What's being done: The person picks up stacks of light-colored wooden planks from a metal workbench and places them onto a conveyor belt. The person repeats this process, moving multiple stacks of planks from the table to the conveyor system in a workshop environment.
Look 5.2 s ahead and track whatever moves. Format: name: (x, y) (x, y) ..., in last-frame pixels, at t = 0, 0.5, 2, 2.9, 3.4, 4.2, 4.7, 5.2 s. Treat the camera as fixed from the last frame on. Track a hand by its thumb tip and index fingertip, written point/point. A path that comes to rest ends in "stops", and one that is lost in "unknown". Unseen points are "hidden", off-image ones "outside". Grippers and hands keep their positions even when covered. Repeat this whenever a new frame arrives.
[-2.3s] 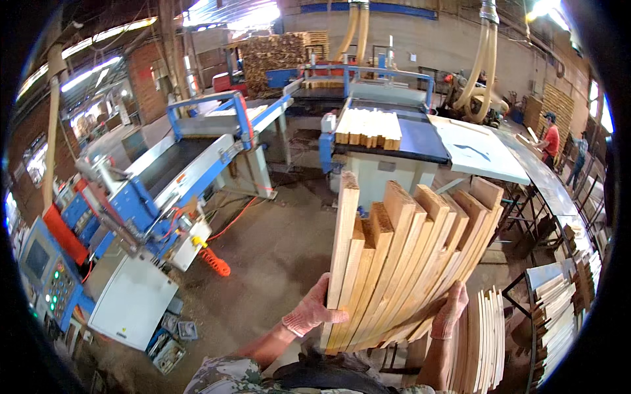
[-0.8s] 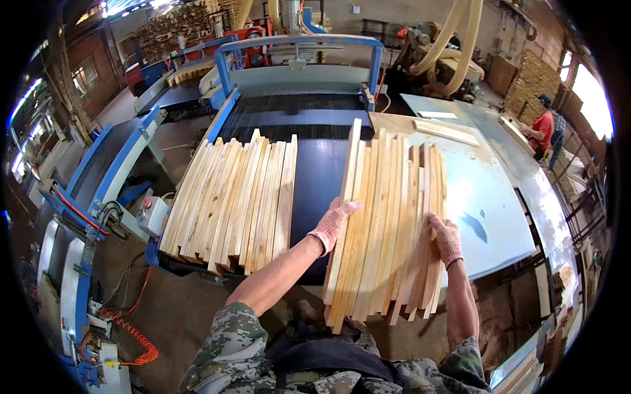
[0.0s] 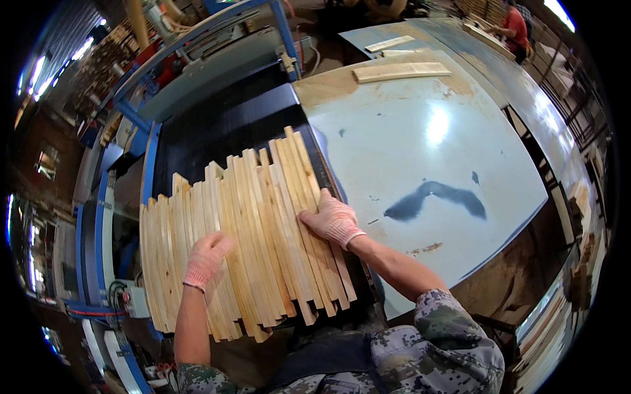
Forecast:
stack of light wooden planks: (281, 231) (287, 236) (302, 225) (274, 240) (285, 225) hidden hidden hidden
left hand: (229, 238)/(226, 239) (178, 278)/(170, 275) (147, 249)/(155, 254) (160, 257)/(166, 254) (182, 253)/(177, 226) (388, 303)/(383, 300) (531, 302)/(525, 303) (530, 348)/(533, 329)
right hand: (304, 213)/(326, 202) (317, 216)/(326, 203) (330, 241)/(340, 216) (360, 269)/(362, 254) (406, 342)/(420, 322) (459, 371)/(454, 369) (530, 358)/(530, 361) (519, 373)/(520, 378)

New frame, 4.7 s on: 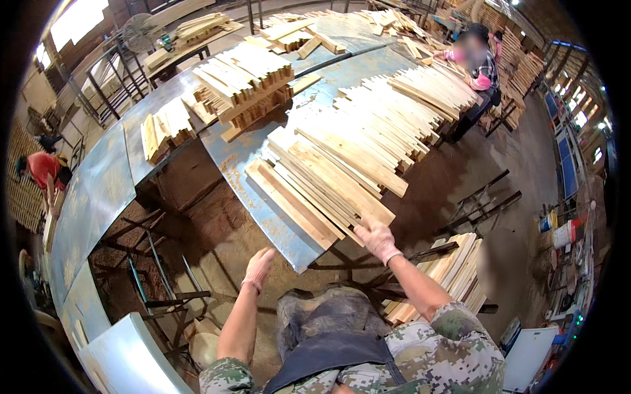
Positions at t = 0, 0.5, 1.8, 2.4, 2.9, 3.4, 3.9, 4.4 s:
small bunch of wide wooden boards: (335, 177) (337, 176) (329, 161) (318, 81) (308, 111) (457, 205) (478, 313) (467, 294)
left hand: (272, 253)/(275, 254) (345, 203)/(317, 208) (337, 191)/(341, 199) (332, 115)/(338, 95) (314, 169)/(320, 149) (437, 234)/(437, 223) (340, 248)/(342, 256) (305, 270)/(306, 274)
right hand: (358, 229)/(365, 212) (384, 192)/(393, 176) (334, 179)/(334, 151) (327, 149)/(351, 94) (308, 173)/(348, 134) (446, 254)/(486, 220) (469, 317)/(490, 316) (457, 296)/(473, 302)

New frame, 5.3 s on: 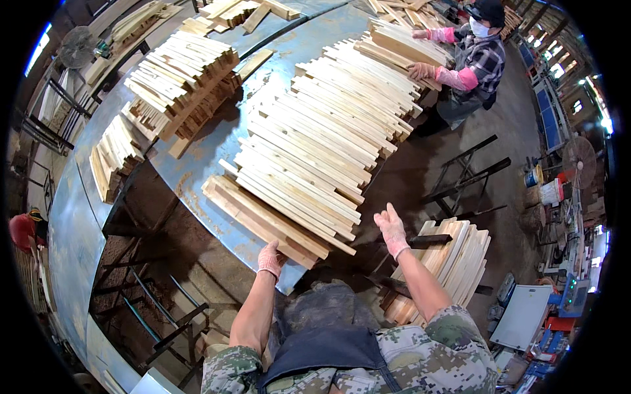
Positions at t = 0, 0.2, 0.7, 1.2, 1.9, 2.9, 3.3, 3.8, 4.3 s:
stack of light wooden planks: (291, 192) (291, 192) (295, 176) (272, 189) (284, 196) (196, 370) outside outside outside
single wooden plank: hidden hidden hidden hidden (245, 232) outside outside outside outside
left hand: (276, 239)/(277, 245) (275, 239)/(275, 244) (276, 236)/(275, 244) (233, 235)/(223, 231) (246, 228)/(249, 227) outside outside outside outside
right hand: (375, 216)/(388, 206) (370, 184)/(382, 173) (366, 165)/(381, 155) (349, 161)/(349, 154) (340, 166)/(335, 172) (173, 303)/(178, 308) outside/(176, 393) outside outside

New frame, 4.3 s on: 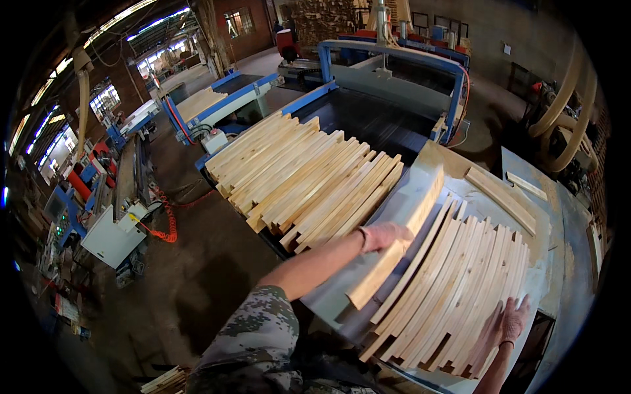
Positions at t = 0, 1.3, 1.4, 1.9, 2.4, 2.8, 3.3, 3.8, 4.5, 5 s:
stack of light wooden planks: (458, 294) (456, 288) (456, 288) (456, 288) (456, 288) (456, 288) (456, 288) (456, 288) (456, 291) (450, 281)
single wooden plank: (396, 241) (252, 138) (252, 137) (260, 145) (244, 140) (244, 140) hidden hidden hidden hidden
left hand: (412, 236)/(409, 241) (257, 129)/(251, 118) (261, 118)/(253, 106) (280, 122)/(274, 116) (222, 122)/(218, 113) (213, 115)/(213, 106) (255, 190)/(272, 202) (365, 257)/(380, 253) (410, 293)/(414, 269) (419, 296)/(418, 270)
right hand: (511, 301)/(527, 295) (377, 249)/(374, 257) (379, 251)/(376, 261) (375, 254)/(365, 267) (365, 245)/(362, 252) (365, 244)/(362, 251) (333, 294)/(337, 294) (355, 343)/(366, 341) (517, 313)/(511, 321) (503, 304)/(493, 315)

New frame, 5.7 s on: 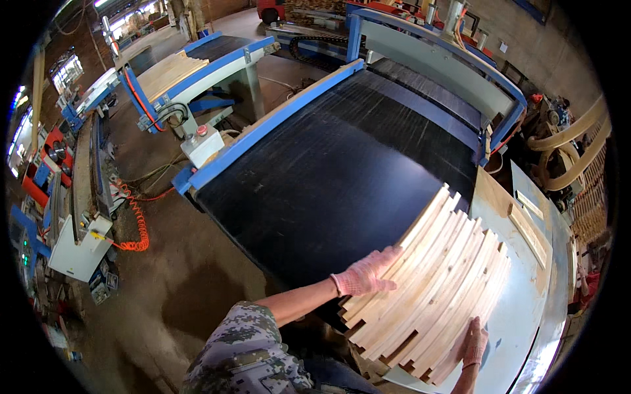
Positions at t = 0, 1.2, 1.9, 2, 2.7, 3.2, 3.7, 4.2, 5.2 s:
stack of light wooden planks: (429, 286) (346, 211) hidden hidden hidden hidden hidden hidden hidden
left hand: (393, 286)/(398, 245) (317, 257)/(333, 279) (340, 378)/(334, 374) (346, 387)/(341, 384) outside outside unknown
right hand: (479, 320)/(470, 327) (316, 344)/(309, 349) outside outside unknown

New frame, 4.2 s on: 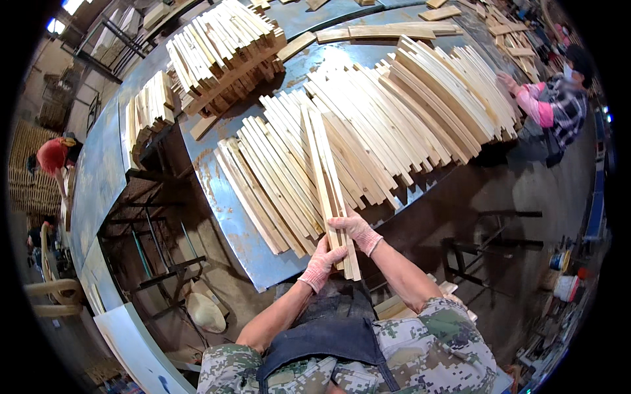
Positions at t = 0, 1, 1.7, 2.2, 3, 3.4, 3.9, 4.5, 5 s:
small bunch of wide wooden boards: (330, 192) (306, 255) (410, 365) (419, 365) (433, 345) (433, 345) hidden hidden hidden
stack of light wooden planks: (296, 177) (296, 177) (296, 177) (296, 177) (296, 177) (296, 177) (304, 168) (285, 179) (281, 181)
left hand: (346, 246)/(339, 232) (302, 309)/(311, 291) (329, 326)/(334, 319) (308, 309)/(307, 308) (263, 271)/(259, 273) (265, 236)/(267, 233) (274, 216)/(275, 225) (240, 209)/(232, 204) (237, 192)/(241, 187)
right hand: (331, 220)/(329, 207) (300, 257)/(322, 246) (393, 380)/(415, 366) (411, 371)/(425, 369) (413, 317)/(434, 312) (376, 250)/(401, 236) (391, 206)/(403, 186) (358, 217)/(366, 207) (352, 171)/(351, 168)

